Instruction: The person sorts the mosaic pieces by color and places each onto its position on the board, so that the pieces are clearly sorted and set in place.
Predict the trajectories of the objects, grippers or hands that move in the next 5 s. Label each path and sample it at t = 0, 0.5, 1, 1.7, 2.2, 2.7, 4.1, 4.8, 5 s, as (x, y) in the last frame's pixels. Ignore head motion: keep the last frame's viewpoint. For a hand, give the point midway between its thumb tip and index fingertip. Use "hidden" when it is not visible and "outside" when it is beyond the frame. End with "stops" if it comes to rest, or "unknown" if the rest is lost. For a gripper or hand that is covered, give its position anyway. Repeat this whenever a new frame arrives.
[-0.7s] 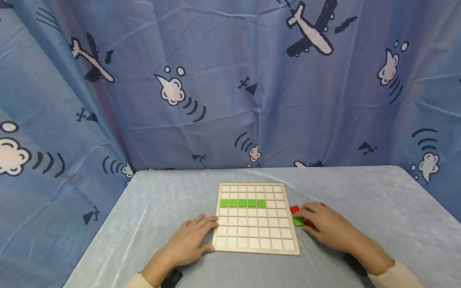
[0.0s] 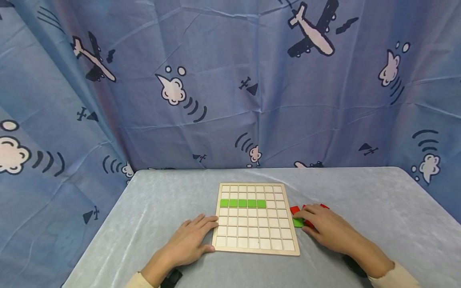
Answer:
green square tile: (298, 222) (299, 223) (299, 223) (299, 222) (298, 220) (295, 217) (279, 205) (273, 201) (272, 203)
right hand: (304, 224) (304, 223) (305, 224) (304, 223) (302, 220) (300, 217) (284, 205) (279, 201) (278, 202)

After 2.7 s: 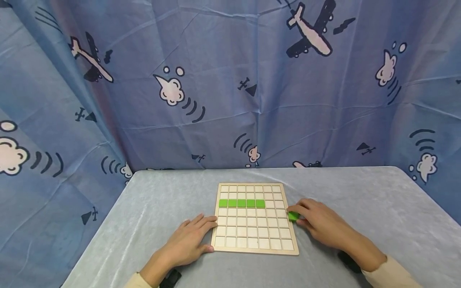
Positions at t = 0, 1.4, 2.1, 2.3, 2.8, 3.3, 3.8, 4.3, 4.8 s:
green square tile: (293, 216) (277, 205) (271, 201) stops
right hand: (298, 216) (282, 205) (277, 201) stops

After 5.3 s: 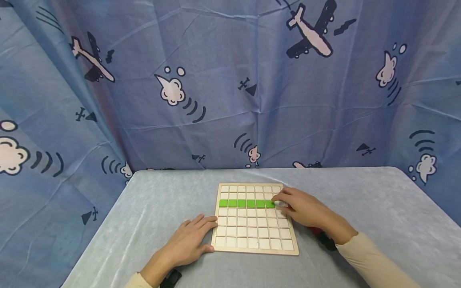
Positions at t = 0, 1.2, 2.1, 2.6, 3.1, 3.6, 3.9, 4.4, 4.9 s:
right hand: (283, 206) (322, 234) (322, 236) (321, 237) (322, 236) (321, 234) (321, 233) (321, 231) (321, 230)

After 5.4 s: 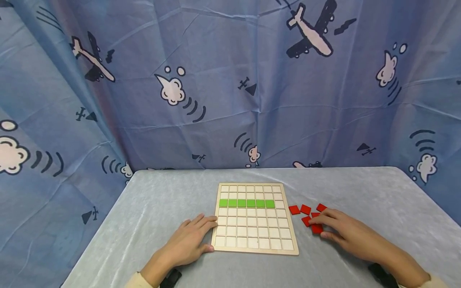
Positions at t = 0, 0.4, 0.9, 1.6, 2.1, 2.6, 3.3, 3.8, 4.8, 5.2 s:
red square tile: (317, 229) (313, 227) (306, 223) (296, 216) (288, 211) (275, 207) (259, 206) (251, 206) (240, 203) (233, 202)
right hand: (320, 229) (316, 227) (310, 223) (301, 216) (293, 212) (281, 209) (264, 207) (256, 207) (245, 202) (238, 203)

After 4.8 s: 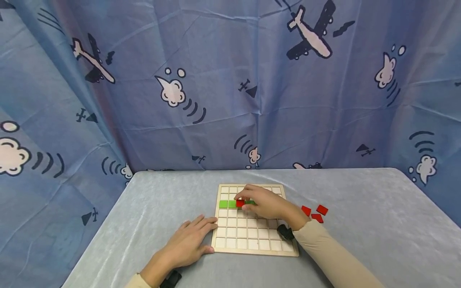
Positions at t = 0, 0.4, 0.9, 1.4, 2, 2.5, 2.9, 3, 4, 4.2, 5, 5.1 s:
red square tile: (241, 204) (233, 204) (223, 206) (223, 210) stops
right hand: (245, 204) (238, 204) (229, 207) (228, 211) (228, 213) (230, 212) (230, 212) (230, 212) (250, 211) (262, 211) (310, 213) (313, 215)

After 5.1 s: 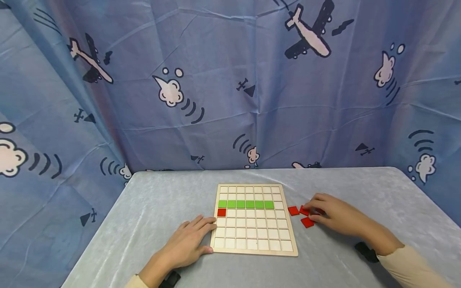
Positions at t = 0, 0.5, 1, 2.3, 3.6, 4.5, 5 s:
red square tile: (316, 218) (316, 218) (316, 218) (318, 219) (307, 214) (295, 213) (288, 212)
right hand: (313, 214) (320, 219) (321, 219) (323, 219) (311, 213) (298, 212) (292, 211)

